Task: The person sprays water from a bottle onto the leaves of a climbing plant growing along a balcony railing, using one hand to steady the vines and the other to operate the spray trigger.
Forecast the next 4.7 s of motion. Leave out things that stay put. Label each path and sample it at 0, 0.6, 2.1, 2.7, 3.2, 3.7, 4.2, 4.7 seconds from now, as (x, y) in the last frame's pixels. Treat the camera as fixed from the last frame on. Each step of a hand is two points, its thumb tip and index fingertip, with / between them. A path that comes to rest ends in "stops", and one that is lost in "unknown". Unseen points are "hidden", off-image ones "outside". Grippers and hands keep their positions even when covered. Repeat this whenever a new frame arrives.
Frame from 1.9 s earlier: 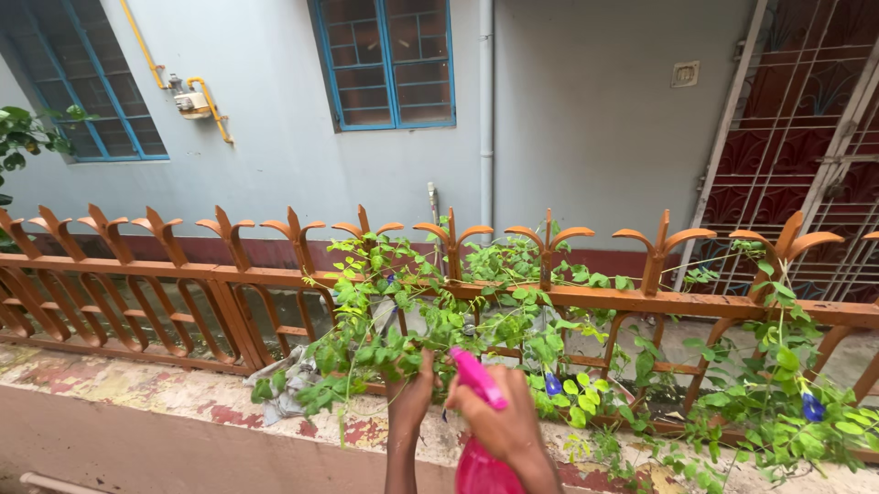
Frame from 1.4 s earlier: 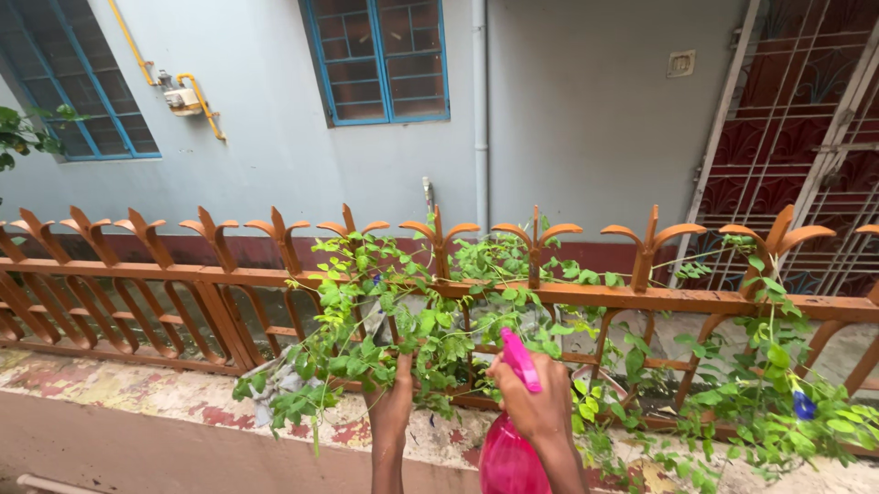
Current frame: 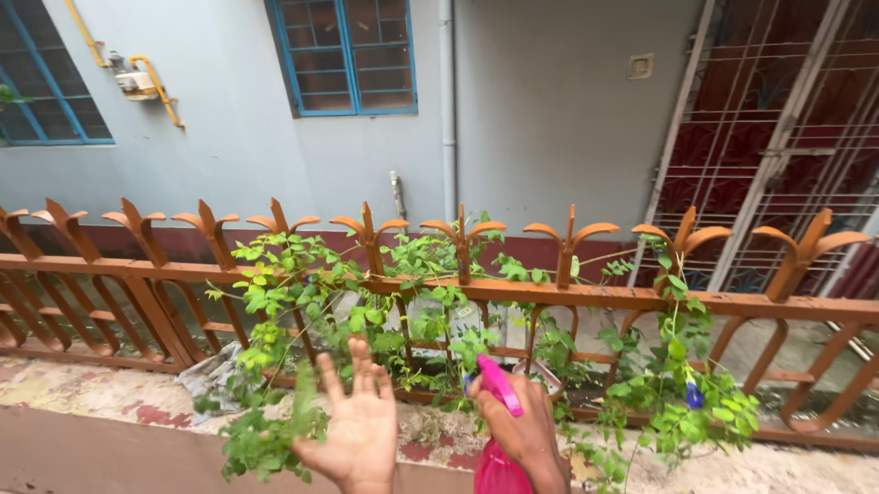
pink spray bottle: (501, 445) (475, 474) (594, 487) (588, 468) (589, 461) (621, 471) (617, 485) outside
trailing leafy vine bunch: (275, 432) (275, 449) (426, 456) stops
left hand: (276, 438)/(321, 358) (368, 426)/(406, 412) (460, 397)/(456, 400) (448, 356)/(462, 376) (440, 354)/(456, 374) (493, 344)/(486, 320) (482, 365)/(463, 331) (428, 386)/(423, 359)
right hand: (487, 392)/(475, 393) (473, 420)/(463, 407) (552, 416)/(548, 439) (552, 398)/(545, 430) (557, 438)/(551, 415) (588, 396)/(581, 424) (578, 418)/(580, 445) (513, 450)/(524, 478)

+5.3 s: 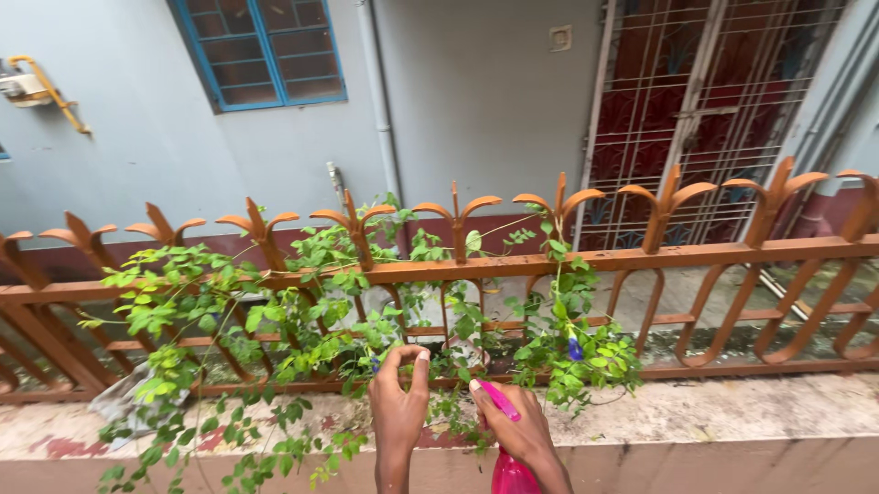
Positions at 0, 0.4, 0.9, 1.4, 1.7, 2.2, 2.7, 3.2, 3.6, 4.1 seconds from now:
pink spray bottle: (512, 453) (523, 451) (523, 442) (554, 443) (589, 440) (611, 422) (597, 426) (613, 430) (663, 431) (660, 416)
left hand: (422, 353)/(420, 351) (439, 360)/(441, 359) (434, 359)/(434, 358) (442, 354)/(423, 341) (467, 353)/(450, 341) (479, 352)/(464, 338) (462, 359)/(453, 345) (476, 356)/(473, 346) (528, 343)/(525, 339) (583, 329)/(560, 334)
right hand: (475, 385)/(485, 415) (489, 380)/(494, 411) (493, 366)/(489, 401) (522, 359)/(516, 396) (565, 354)/(551, 389) (596, 346)/(574, 384) (584, 351)/(565, 387) (600, 354)/(581, 389) (651, 355)/(633, 387) (648, 340)/(632, 373)

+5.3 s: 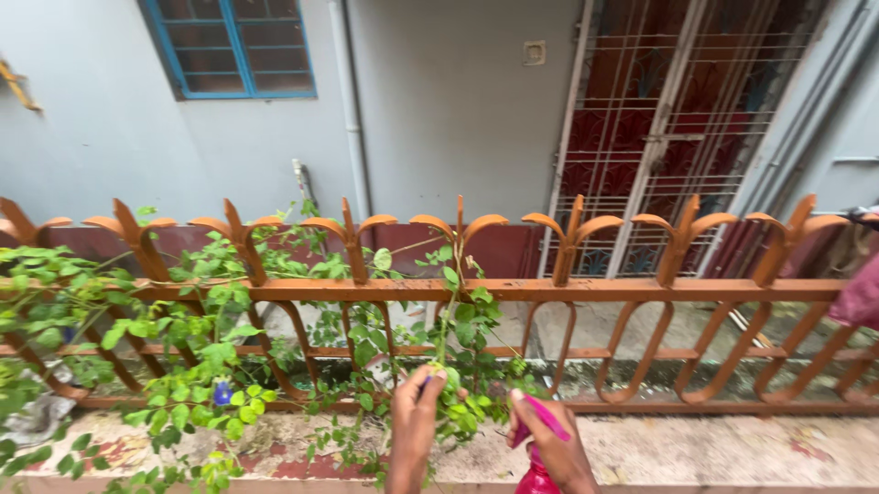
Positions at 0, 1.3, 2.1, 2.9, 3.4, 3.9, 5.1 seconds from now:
pink spray bottle: (538, 460) (334, 339) (277, 137) (279, 124) (279, 127) (270, 121) (300, 189)
leafy vine bunch with a long shoot: (268, 257) (268, 257) (268, 257) (268, 257) (272, 240) (253, 154) (199, 124)
left hand: (440, 373)/(453, 383) (229, 273)/(241, 281) (282, 191)/(271, 197) (281, 247)/(273, 241) (275, 252)/(276, 243) (286, 184)/(294, 179) (160, 102)/(226, 136)
right hand: (517, 395)/(514, 431) (319, 270)/(311, 304) (212, 40)/(245, 91) (203, 30)/(232, 80) (207, 40)/(237, 86) (218, 19)/(233, 61) (223, 113)/(263, 165)

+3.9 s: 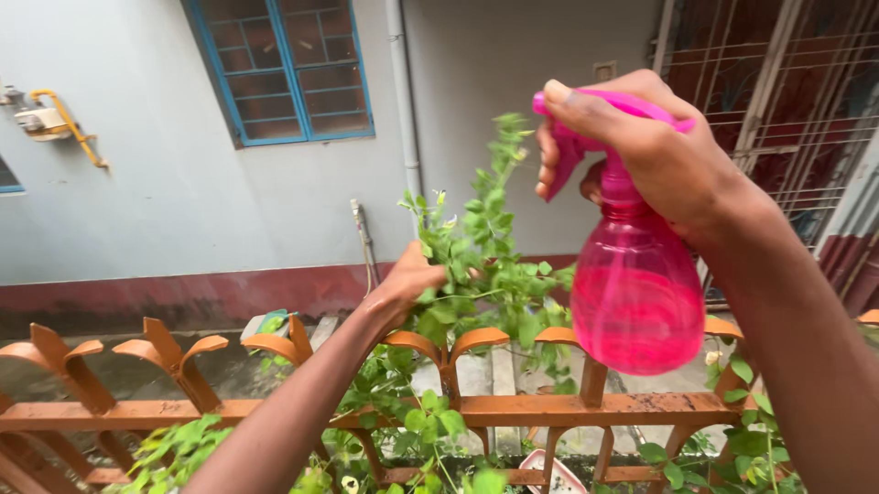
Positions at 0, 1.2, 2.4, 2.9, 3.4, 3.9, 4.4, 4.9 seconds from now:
pink spray bottle: (633, 250) (650, 341) (618, 335) (637, 347) (640, 350) (621, 353) stops
leafy vine bunch with a long shoot: (474, 254) (418, 224) (422, 228) (421, 227) (413, 224) (412, 227) (418, 235) (415, 237)
left hand: (473, 273)/(474, 263) (340, 187)/(386, 213) (365, 195)/(401, 202) (352, 196)/(403, 210) (336, 199)/(394, 212) (334, 201)/(401, 210) (341, 203)/(399, 215) (345, 207)/(385, 212)
right hand: (554, 95)/(547, 154) (520, 229)/(552, 292) (507, 218)/(528, 277) (514, 230)/(540, 291) (515, 237)/(545, 298) (502, 242)/(522, 296) (500, 249)/(525, 308) (497, 251)/(538, 310)

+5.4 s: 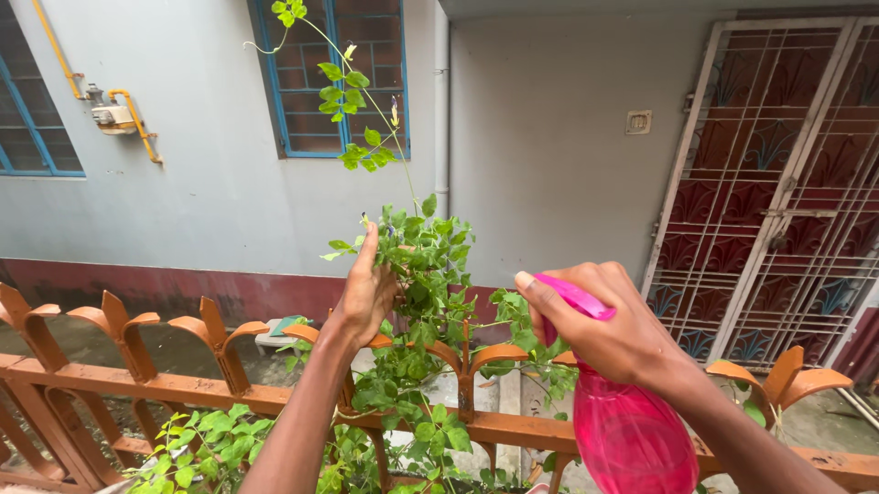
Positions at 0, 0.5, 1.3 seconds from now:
pink spray bottle: (625, 398) (612, 403) (563, 439)
right hand: (526, 281)/(556, 341) (512, 287)/(544, 346) (454, 341)/(487, 365)

